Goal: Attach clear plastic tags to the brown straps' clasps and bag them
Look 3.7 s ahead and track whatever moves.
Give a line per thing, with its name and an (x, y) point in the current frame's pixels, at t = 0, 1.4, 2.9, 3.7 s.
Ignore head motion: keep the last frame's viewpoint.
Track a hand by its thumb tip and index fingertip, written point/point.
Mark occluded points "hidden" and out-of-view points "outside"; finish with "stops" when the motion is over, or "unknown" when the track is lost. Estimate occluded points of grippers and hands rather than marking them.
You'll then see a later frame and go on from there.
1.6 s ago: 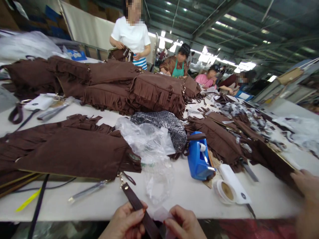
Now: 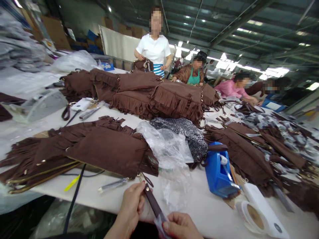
brown wrist strap with clasp: (154, 203) (149, 202) (147, 204) (143, 209)
clear plastic sleeve: (161, 224) (151, 208) (149, 211) (144, 216)
left hand: (148, 182)/(147, 190) (136, 178)/(139, 182) (140, 181)/(138, 187) (144, 184)/(145, 181)
right hand: (164, 224)/(166, 228) (141, 178)/(145, 184) (141, 175)/(143, 176) (143, 177)/(143, 178)

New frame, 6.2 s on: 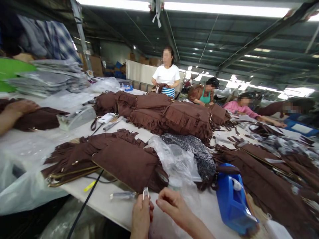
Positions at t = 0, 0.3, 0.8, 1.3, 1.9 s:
brown wrist strap with clasp: (146, 198) (144, 199) (143, 197) (142, 202) (151, 219)
clear plastic sleeve: (146, 194) (144, 195) (143, 195) (143, 198) (153, 223)
left hand: (147, 192)/(150, 203) (145, 196)/(149, 202) (143, 199)/(140, 194) (144, 193)/(143, 201) (147, 197)/(147, 197)
right hand: (158, 203)/(162, 208) (145, 193)/(149, 195) (147, 194)/(150, 194) (152, 196)/(149, 193) (147, 200)/(146, 194)

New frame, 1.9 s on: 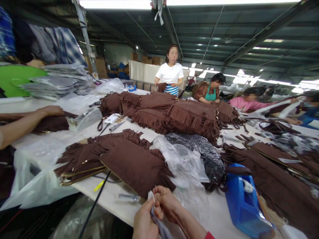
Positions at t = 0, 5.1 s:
crumpled clear plastic bag: (182, 167) (170, 164)
left hand: (154, 198)/(155, 198) (154, 149)/(153, 149)
right hand: (154, 201)/(153, 195) (197, 182)/(194, 174)

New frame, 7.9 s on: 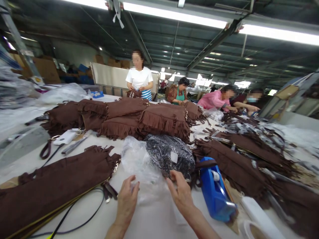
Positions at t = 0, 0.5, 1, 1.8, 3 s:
clear plastic sleeve: hidden (180, 215) (183, 205) (168, 161) hidden
left hand: (138, 183)/(136, 179) (139, 190)/(133, 185) (144, 196)/(134, 185) (128, 217)/(126, 206) (60, 166)/(76, 157)
right hand: (170, 182)/(170, 176) (181, 208)/(180, 206) (184, 195)/(184, 202) (178, 147)/(176, 148) (147, 194)/(145, 195)

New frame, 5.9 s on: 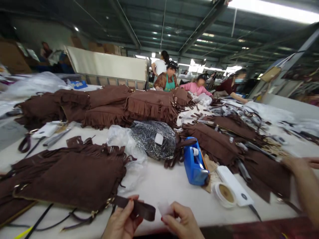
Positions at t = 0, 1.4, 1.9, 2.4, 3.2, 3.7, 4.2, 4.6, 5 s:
brown wrist strap with clasp: (136, 207) hidden hidden (118, 222) (122, 221) (120, 223) (117, 223) (115, 224) (114, 227)
clear plastic sleeve: (164, 210) hidden hidden (121, 228) (118, 220) (118, 218) (115, 217) (114, 215) (111, 218)

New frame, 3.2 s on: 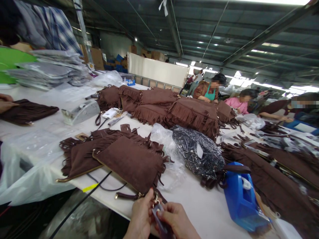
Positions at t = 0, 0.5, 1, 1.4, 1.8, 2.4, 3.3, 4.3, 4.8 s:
clear plastic sleeve: (159, 215) (159, 214) (156, 211) (156, 208) (152, 210) (153, 210) (155, 217) hidden hidden
left hand: (152, 188)/(155, 196) (154, 191)/(155, 193) (154, 190)/(156, 192) (153, 190)/(155, 191) (150, 190)/(151, 191) (155, 194)/(153, 199) (154, 198)/(155, 205) unknown
right hand: (157, 211)/(161, 214) (158, 211)/(160, 217) (155, 191)/(159, 201) (154, 189)/(157, 198) (152, 191)/(152, 197) (152, 188)/(153, 196) (155, 195)/(152, 195) (265, 204)/(267, 215) (280, 229)/(273, 236)

